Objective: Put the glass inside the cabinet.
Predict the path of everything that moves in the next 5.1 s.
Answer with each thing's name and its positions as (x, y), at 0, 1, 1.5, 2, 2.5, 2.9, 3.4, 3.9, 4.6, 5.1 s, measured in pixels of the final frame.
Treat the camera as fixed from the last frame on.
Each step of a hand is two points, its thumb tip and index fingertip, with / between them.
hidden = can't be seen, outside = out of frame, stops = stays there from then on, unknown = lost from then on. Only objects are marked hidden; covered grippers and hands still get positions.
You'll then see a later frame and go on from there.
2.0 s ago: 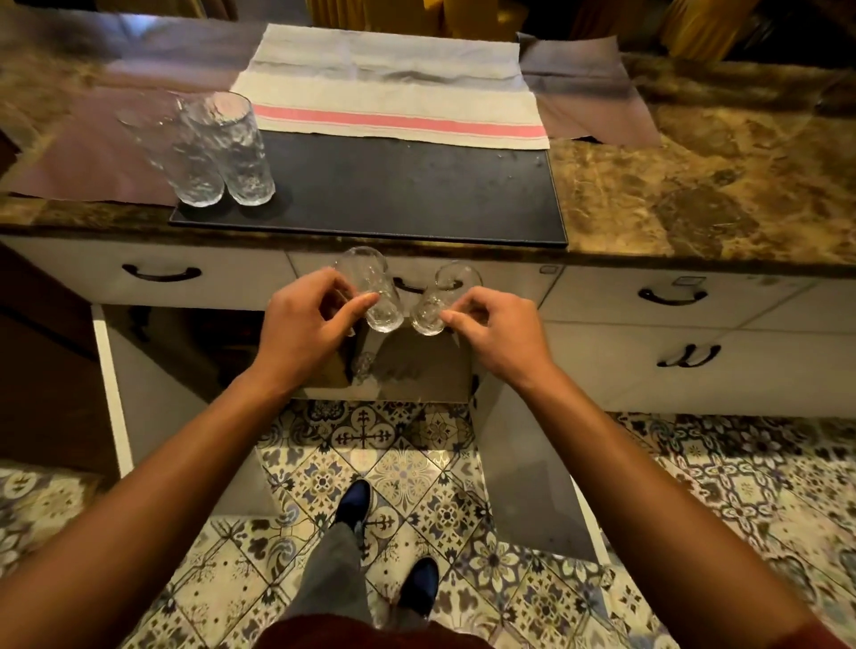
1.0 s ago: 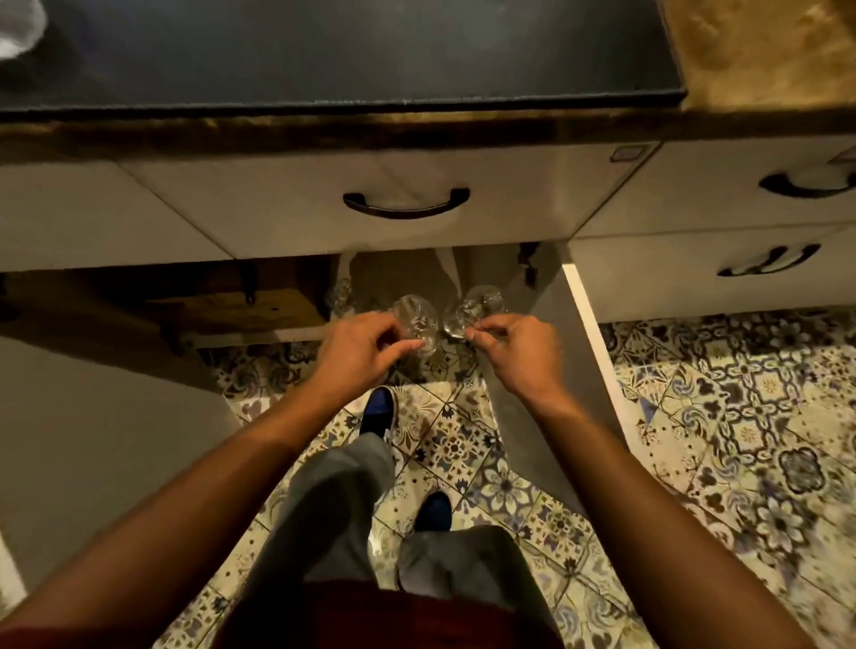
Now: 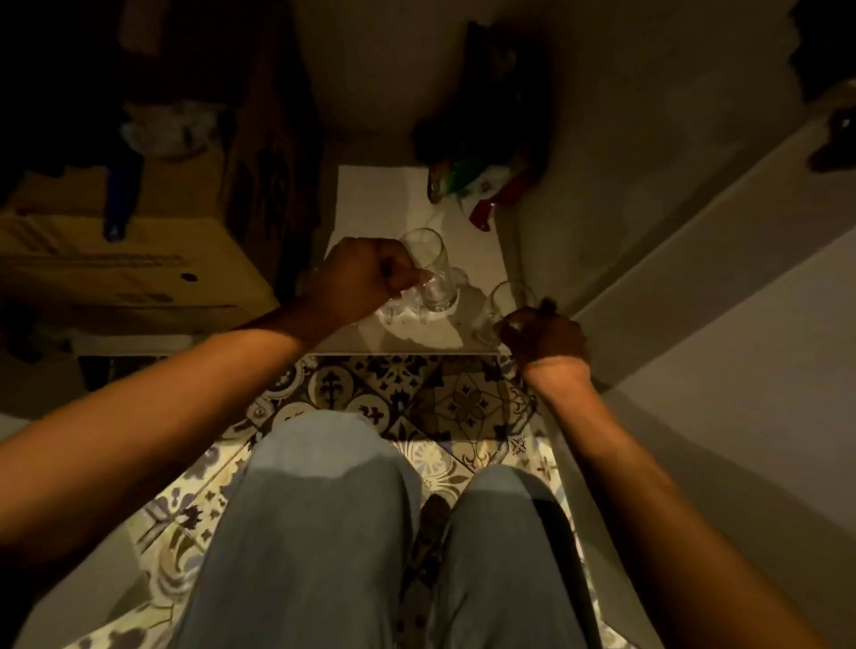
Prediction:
small clear glass: (429, 269) (451, 279) (452, 281) (455, 286) (454, 289) (453, 289) (454, 291) (453, 291) (443, 284) (443, 284)
small clear glass: (503, 313) (501, 280) (497, 285) (496, 279) (488, 282) (487, 285) (485, 290) (484, 289) (475, 283) (475, 283)
left hand: (430, 272)/(410, 280) (450, 286)/(430, 286) (457, 281)/(439, 280) (456, 289)/(441, 294) (454, 297)/(441, 296) (452, 293)/(445, 292) (455, 295)/(443, 301) (456, 291)/(448, 294) (423, 267)/(425, 258) (382, 188)/(371, 165)
right hand: (499, 323)/(499, 325) (504, 286)/(504, 291) (499, 286)/(503, 289) (494, 288)/(497, 290) (487, 290)/(490, 293) (486, 294)/(490, 296) (484, 297)/(486, 301) (485, 298)/(485, 291) (505, 270)/(512, 241) (469, 217)/(476, 192)

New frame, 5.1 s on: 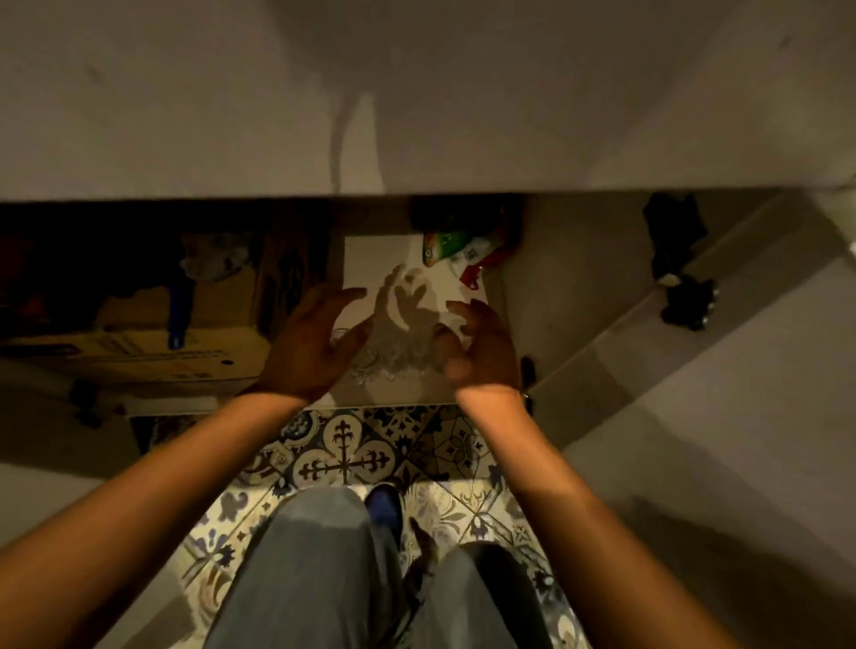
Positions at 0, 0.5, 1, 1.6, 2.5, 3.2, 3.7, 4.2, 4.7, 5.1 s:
tall textured glass: hidden hidden hidden hidden hidden hidden hidden hidden (315, 426) (381, 384)
tall textured glass: hidden hidden hidden hidden hidden hidden hidden hidden (814, 506) (542, 390)
left hand: (371, 319)/(364, 292) (98, 348)/(96, 256) unknown
right hand: (438, 329)/(445, 306) (366, 343)/(395, 283) unknown

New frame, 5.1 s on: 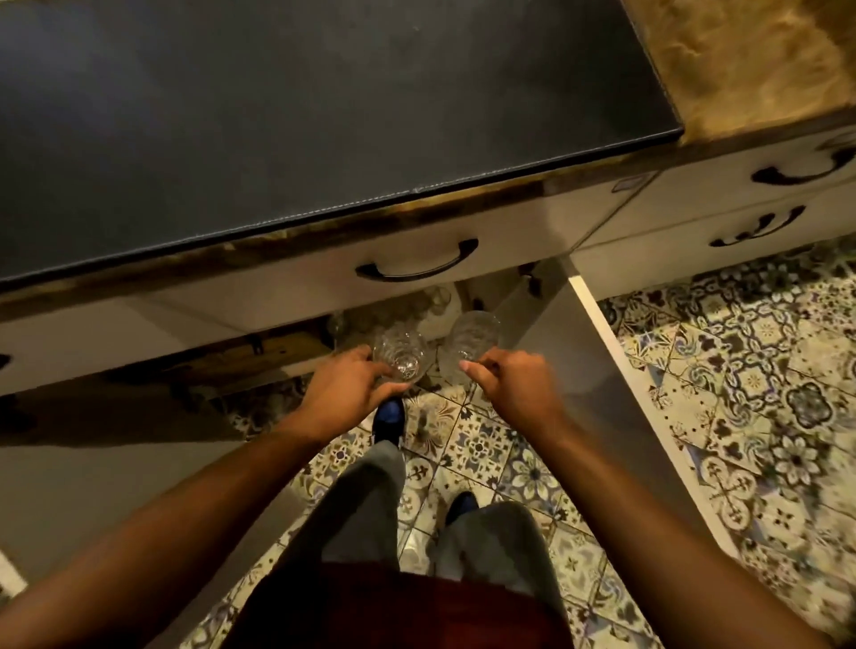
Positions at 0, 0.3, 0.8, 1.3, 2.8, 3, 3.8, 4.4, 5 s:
tall textured glass: (400, 355) (395, 328) (397, 315) (399, 329) (381, 291) (379, 286) (374, 269) (374, 273) (374, 281)
tall textured glass: (469, 345) (455, 329) (450, 321) (433, 330) (431, 296) (428, 285) (407, 268) (400, 273) (401, 277)
left hand: (408, 385)/(396, 372) (401, 350)/(394, 349) (401, 330)/(393, 329) (401, 331)/(387, 331) (376, 294)/(367, 294) (375, 288)/(367, 291) (370, 270)/(361, 269) (374, 276)/(368, 273) (375, 287)/(369, 282)
right hand: (461, 361)/(474, 374) (446, 337)/(458, 343) (442, 324)/(454, 332) (429, 324)/(440, 324) (433, 292)/(435, 289) (428, 281)/(432, 279) (404, 270)/(414, 269) (403, 271)/(414, 275) (401, 277)/(411, 279)

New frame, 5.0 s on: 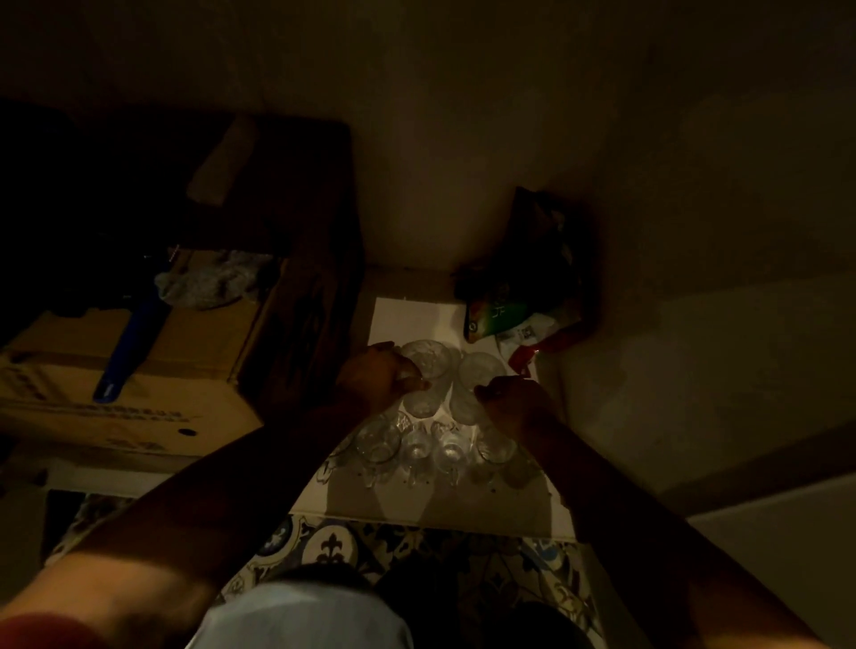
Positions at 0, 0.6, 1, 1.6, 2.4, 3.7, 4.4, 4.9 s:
tall textured glass: (425, 376) (422, 386) (423, 386) (421, 394) (415, 396) (416, 409) stops
tall textured glass: (476, 385) (469, 396) (471, 396) (471, 397) (465, 401) (466, 416) stops
left hand: (425, 384)/(417, 375) (429, 399)/(417, 392) (422, 405)/(413, 394) (417, 416)/(410, 402) (409, 411)/(407, 399) (402, 366)/(406, 359) (424, 352)/(407, 299) unknown
right hand: (476, 385)/(490, 399) (473, 400)/(484, 408) (485, 410)/(487, 410) (480, 408)/(481, 408) (469, 414)/(474, 418) (502, 371)/(509, 345) (493, 375)/(519, 320) unknown

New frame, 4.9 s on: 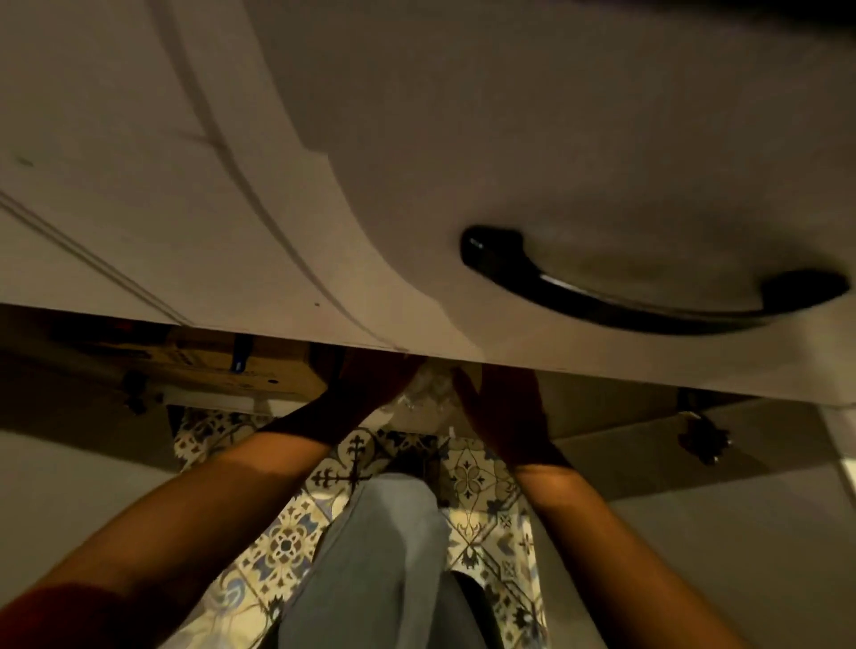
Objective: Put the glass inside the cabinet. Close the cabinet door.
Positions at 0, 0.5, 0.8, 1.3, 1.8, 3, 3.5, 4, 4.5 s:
white cabinet door: (60, 488) (60, 488) (60, 488) (60, 488) (60, 488) outside outside outside outside
white cabinet door: (742, 542) (742, 542) (742, 542) (742, 542) (742, 542) (680, 600) (640, 610) (605, 607) (581, 573)

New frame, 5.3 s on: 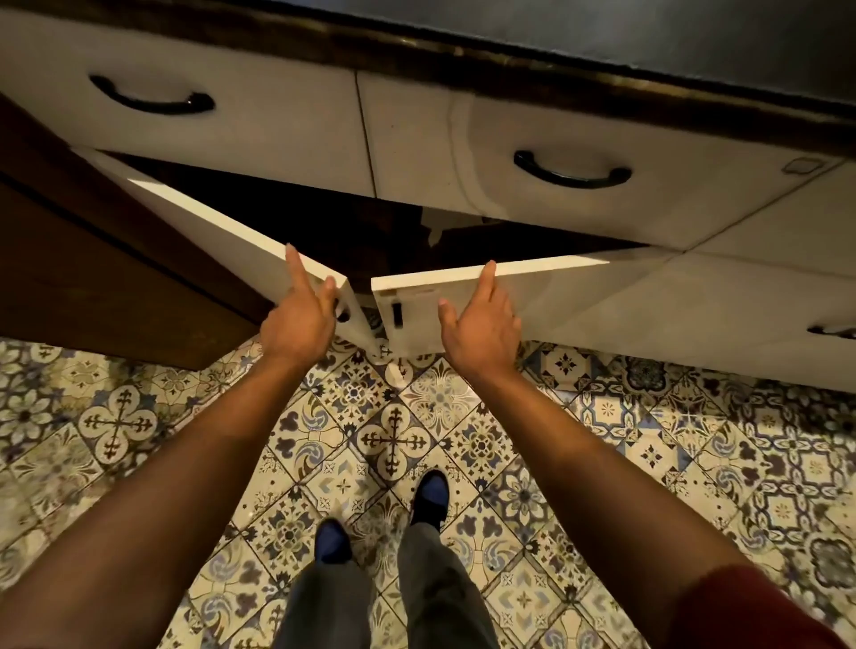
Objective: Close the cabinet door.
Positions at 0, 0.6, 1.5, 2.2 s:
white cabinet door: (247, 261) (237, 227) (238, 208) (239, 203)
white cabinet door: (508, 297) (505, 274) (505, 258) (505, 249)
left hand: (330, 279)/(286, 243) (306, 232)/(276, 236) (299, 211)/(303, 215) (294, 215)/(297, 216)
right hand: (444, 295)/(495, 259) (451, 254)/(510, 256) (453, 234)/(491, 241) (454, 241)/(488, 241)

